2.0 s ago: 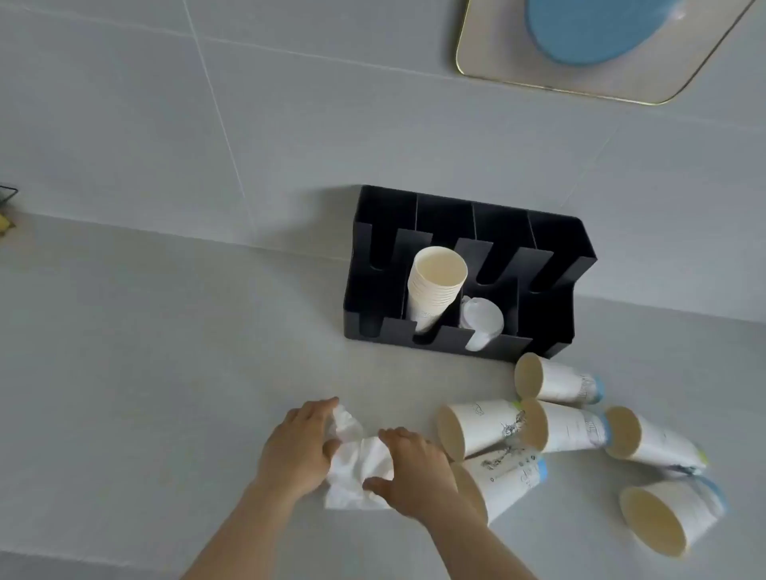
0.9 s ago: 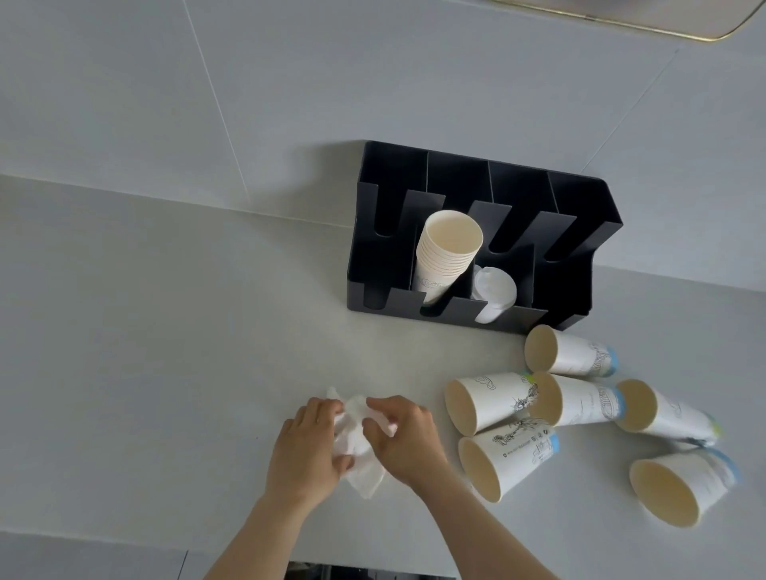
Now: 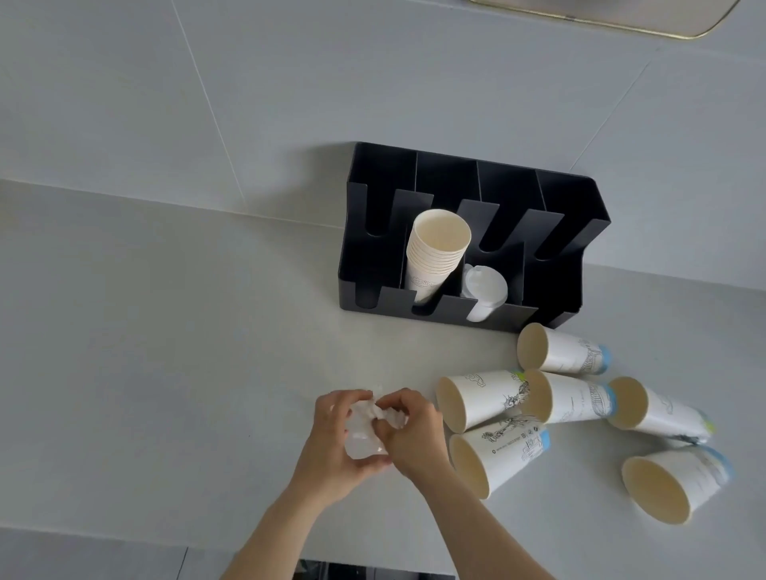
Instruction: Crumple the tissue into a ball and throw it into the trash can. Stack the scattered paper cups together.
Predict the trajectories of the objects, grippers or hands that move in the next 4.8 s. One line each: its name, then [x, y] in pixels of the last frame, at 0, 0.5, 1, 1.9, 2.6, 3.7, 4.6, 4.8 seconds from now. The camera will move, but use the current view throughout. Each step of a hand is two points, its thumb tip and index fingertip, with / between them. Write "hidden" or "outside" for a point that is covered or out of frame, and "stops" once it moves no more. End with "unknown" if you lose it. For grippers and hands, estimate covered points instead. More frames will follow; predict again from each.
white tissue: [366, 428] [349, 467] outside outside outside hidden hidden hidden
white printed paper cup: [498, 454] [498, 454] [498, 454] [498, 454] [498, 454] [498, 454] [498, 454] [466, 454]
left hand: [389, 463]/[372, 399] [347, 475]/[343, 455] outside outside outside [396, 452]/[368, 391] [502, 494]/[466, 433] [486, 491]/[456, 433]
right hand: [381, 422]/[379, 407] [354, 482]/[350, 444] outside outside outside [456, 451]/[456, 404] [513, 450]/[513, 417] [498, 443]/[496, 418]

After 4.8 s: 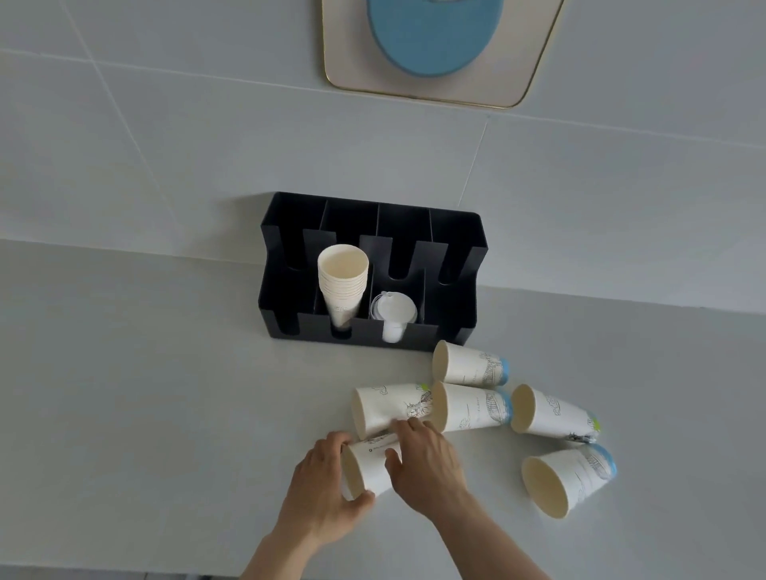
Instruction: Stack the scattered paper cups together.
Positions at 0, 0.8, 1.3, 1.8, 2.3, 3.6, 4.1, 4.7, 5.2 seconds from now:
white printed paper cup: [372, 464] [327, 436] [323, 433] [334, 432] [340, 442] [370, 430] [363, 445] [367, 441] [369, 444]
white printed paper cup: [390, 407] [390, 407] [364, 366] [353, 386] [353, 419] [370, 422] hidden hidden hidden
white printed paper cup: [470, 407] [470, 407] [470, 407] [470, 407] [470, 407] [402, 358] [377, 412] stops
white printed paper cup: [469, 365] [469, 365] [469, 365] [469, 365] [469, 365] [469, 365] [469, 365] [457, 364] [440, 376]
left hand: [372, 491]/[353, 440] [343, 467]/[317, 384] [333, 465]/[302, 389] [353, 448]/[326, 388] [359, 453]/[337, 379] [388, 444]/[363, 381] [393, 449]/[354, 369] [394, 446]/[365, 379] [395, 445]/[364, 379]
right hand: [388, 446]/[391, 425] [365, 410]/[368, 351] [341, 389]/[367, 337] [323, 413]/[361, 344] [341, 430]/[364, 380] [390, 379]/[429, 325] [370, 435]/[396, 379] [450, 379]/[461, 338] [440, 395]/[447, 348]

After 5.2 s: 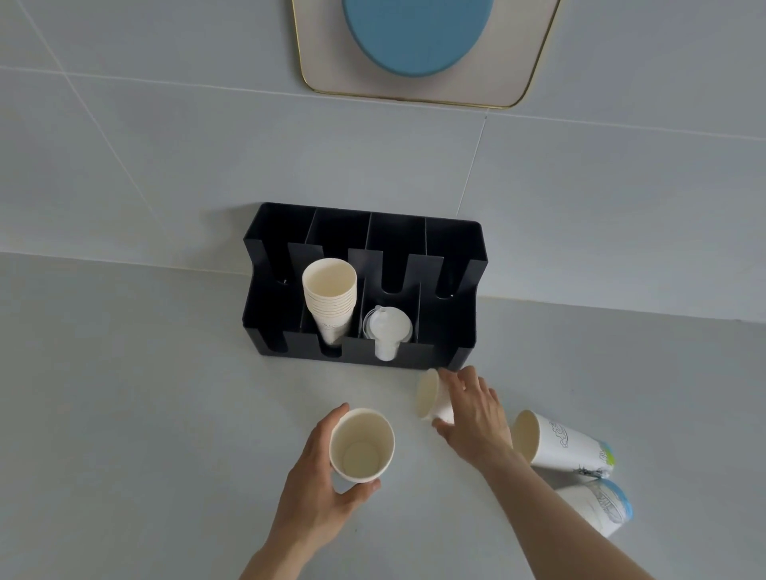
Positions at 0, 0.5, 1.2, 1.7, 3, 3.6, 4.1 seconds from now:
white printed paper cup: [356, 476] [356, 479] [351, 482] [360, 482] [389, 473] [381, 470] [380, 474]
white printed paper cup: [438, 397] [393, 378] [370, 443] [371, 443] [382, 447] hidden hidden
white printed paper cup: [561, 445] [561, 445] [561, 445] [561, 445] [419, 383] [385, 425] [386, 437]
left hand: [378, 485]/[346, 409] [381, 487]/[350, 409] [381, 492]/[342, 404] [391, 493]/[353, 410] [414, 487]/[375, 404] [408, 482]/[371, 411] [410, 486]/[368, 400]
right hand: [435, 422]/[442, 370] [379, 397]/[426, 333] [350, 480]/[384, 408] [419, 436]/[437, 399] [420, 410]/[448, 333] [390, 457]/[401, 379] [398, 453]/[397, 390]

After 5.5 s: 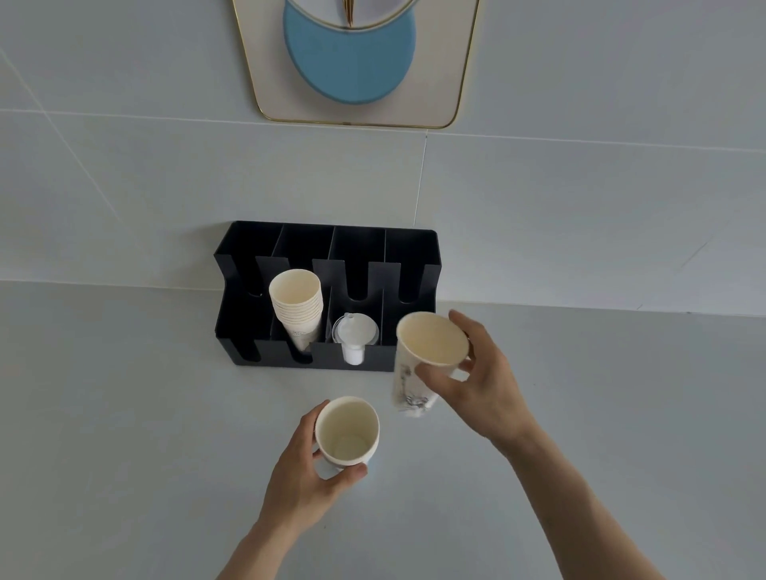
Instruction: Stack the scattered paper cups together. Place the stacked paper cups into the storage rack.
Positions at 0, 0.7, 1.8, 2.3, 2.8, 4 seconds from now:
white printed paper cup: [343, 464] [338, 467] [356, 462] [318, 360] [268, 250] hidden
white printed paper cup: [425, 361] [343, 427] [350, 428] [292, 296] [205, 147] [263, 250]
left hand: [366, 473]/[335, 405] [366, 471]/[330, 410] [319, 431]/[321, 424] [278, 303]/[284, 304] [229, 175]/[237, 185] [268, 266]/[266, 266]
right hand: [418, 369]/[448, 314] [342, 458]/[354, 383] [380, 421]/[370, 408] [347, 302]/[335, 297] [298, 182]/[297, 185] [316, 271]/[311, 265]

